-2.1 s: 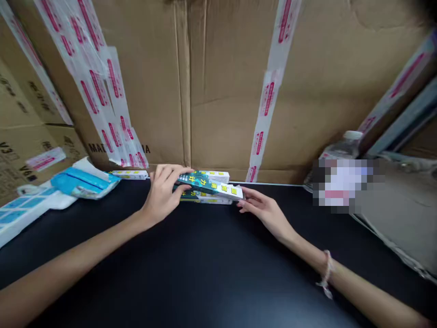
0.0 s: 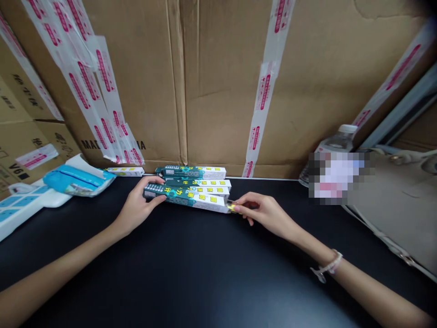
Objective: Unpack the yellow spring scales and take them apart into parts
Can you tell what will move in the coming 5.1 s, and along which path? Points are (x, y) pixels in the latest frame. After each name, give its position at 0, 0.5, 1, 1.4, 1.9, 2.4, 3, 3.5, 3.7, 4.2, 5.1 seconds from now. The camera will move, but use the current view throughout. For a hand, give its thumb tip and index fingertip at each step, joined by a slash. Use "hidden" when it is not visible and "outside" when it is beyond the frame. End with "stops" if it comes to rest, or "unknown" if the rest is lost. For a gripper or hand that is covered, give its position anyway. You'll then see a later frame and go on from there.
teal and white spring scale box: (186, 197) (161, 171) (179, 189) (198, 199) (252, 166) (255, 174) (244, 176) (238, 175) stops
teal and white spring scale box: (191, 172) (191, 172) (191, 172) (191, 172) (191, 172) (191, 172) (187, 173) (181, 172) (186, 178) (204, 189) (198, 201)
yellow spring scale: (231, 208) (242, 194) (210, 220) stops
left hand: (165, 193)/(163, 184) (143, 173)/(140, 169) (162, 188)/(158, 181) (173, 200)/(167, 199) (170, 190)/(170, 176) (175, 185)/(175, 169) (166, 178)/(161, 167) (160, 175)/(157, 168) (162, 181)/(159, 172) (173, 192)/(171, 173) (179, 198)/(177, 196)
right hand: (234, 208)/(234, 211) (260, 197)/(257, 198) (232, 217)/(229, 214) (229, 219)/(237, 183) (270, 177)/(269, 166) (272, 180)/(268, 173) (263, 183)/(256, 175) (261, 183)/(258, 171) (240, 196)/(241, 177) (241, 198)/(240, 182) (236, 206)/(236, 186)

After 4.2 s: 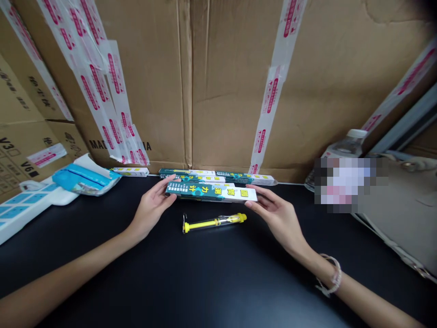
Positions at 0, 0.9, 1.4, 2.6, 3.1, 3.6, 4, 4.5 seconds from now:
teal and white spring scale box: (210, 191) (205, 203) (203, 204) (200, 202) (201, 207) (197, 199) (193, 198) (167, 169)
yellow spring scale: hidden hidden hidden hidden hidden (243, 202) (245, 201) (231, 203)
left hand: (178, 193)/(176, 174) (184, 199)/(182, 197) (182, 195)/(178, 199) (178, 193)/(171, 197) (181, 195)/(172, 200) (177, 191)/(172, 195) (174, 189)/(166, 195) (142, 166)/(145, 164)
right hand: (247, 201)/(246, 185) (242, 209)/(242, 189) (240, 217)/(242, 198) (245, 210)/(240, 208) (241, 213)/(233, 211) (248, 203)/(242, 199) (251, 198)/(245, 192) (250, 198)/(244, 195)

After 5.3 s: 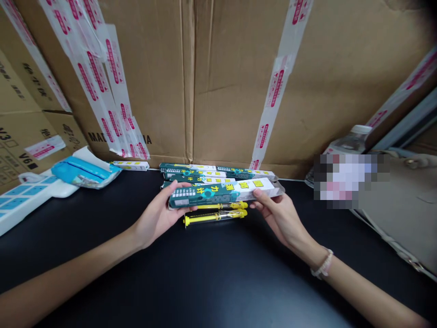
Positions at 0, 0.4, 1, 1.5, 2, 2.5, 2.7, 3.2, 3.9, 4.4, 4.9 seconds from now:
teal and white spring scale box: (224, 192) (230, 191) (231, 191) (229, 192) (228, 194) (219, 193) (219, 192) (245, 169) (243, 167) (248, 168) (248, 168)
left hand: (181, 181)/(191, 186) (190, 195)/(201, 179) (187, 196)/(192, 185) (187, 196)/(191, 185) (190, 202)/(189, 186) (184, 194)/(183, 174) (180, 192)/(183, 176) (179, 190)/(181, 166) (178, 194)/(187, 181) (165, 187)/(182, 179) (181, 191)/(174, 168)
right hand: (254, 189)/(251, 180) (255, 183)/(253, 189) (253, 186)/(252, 192) (252, 187)/(250, 193) (251, 188)/(249, 195) (246, 196)/(246, 192) (244, 202)/(243, 189) (266, 177)/(265, 171) (262, 173)/(262, 168) (259, 179)/(257, 173) (244, 194)/(241, 185)

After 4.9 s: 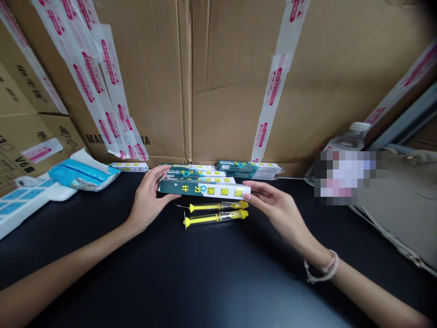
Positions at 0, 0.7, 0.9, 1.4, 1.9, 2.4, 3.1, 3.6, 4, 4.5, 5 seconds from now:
teal and white spring scale box: (204, 189) (218, 195) (218, 192) (207, 193) (205, 193) (204, 194) (201, 197) (201, 198) (200, 195) (199, 193) (198, 191)
left hand: (181, 192)/(173, 169) (185, 202)/(188, 176) (185, 200)/(189, 185) (183, 193)/(185, 182) (182, 196)/(180, 189) (186, 203)/(182, 189) (183, 198)/(176, 190) (183, 198)/(177, 190) (182, 198)/(175, 189) stops
right hand: (244, 194)/(241, 184) (254, 186)/(253, 189) (255, 184)/(252, 184) (245, 202)/(245, 184) (250, 203)/(250, 187) (240, 208)/(244, 189) (245, 198)/(237, 189) (244, 201)/(236, 191) (247, 198)/(242, 190) (249, 197)/(248, 203) (247, 197)/(243, 194)

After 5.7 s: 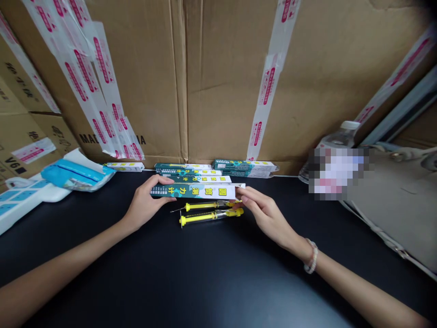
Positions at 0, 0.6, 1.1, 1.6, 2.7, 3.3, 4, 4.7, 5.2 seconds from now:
teal and white spring scale box: (194, 191) (196, 192) (173, 172) (172, 165) (208, 184) (256, 173) (245, 177) stops
teal and white spring scale box: (190, 172) (190, 172) (190, 172) (190, 172) (190, 172) (190, 172) (180, 173) (177, 178) (168, 167)
yellow spring scale: hidden hidden (233, 174) (223, 190) hidden (213, 191) stops
left hand: (177, 195)/(170, 187) (179, 196)/(173, 186) (161, 178)/(153, 170) (157, 175)/(153, 167) (183, 198)/(174, 166) (176, 190)/(179, 171) (172, 189)/(170, 173) (164, 185)/(162, 178) (150, 172)/(150, 166)
right hand: (241, 196)/(229, 196) (237, 194)/(235, 195) (259, 176)/(253, 173) (248, 184)/(244, 181) (240, 190)/(237, 178) (282, 177)/(279, 172) (261, 180)/(261, 175) (264, 181)/(258, 172) (223, 200)/(210, 191)

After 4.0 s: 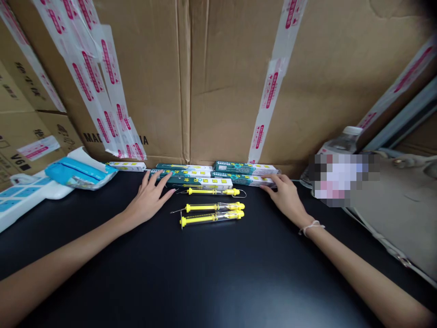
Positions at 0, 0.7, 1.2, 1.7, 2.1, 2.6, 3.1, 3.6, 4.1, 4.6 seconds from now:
teal and white spring scale box: (182, 174) (178, 179) (170, 167) (184, 174) (190, 181) (193, 186) stops
left hand: (173, 190)/(171, 174) (165, 185)/(164, 178) (152, 172)/(152, 166) (163, 179)/(164, 172) (169, 185)/(167, 177) (173, 188)/(176, 179) stops
right hand: (262, 183)/(262, 178) (265, 184)/(259, 175) (223, 202)/(211, 193) (218, 187)/(212, 184) (230, 183)/(227, 176) (234, 188)/(231, 185) (241, 191)/(233, 183) (242, 190)/(246, 191) (241, 198)/(236, 196) (241, 195)/(236, 191)

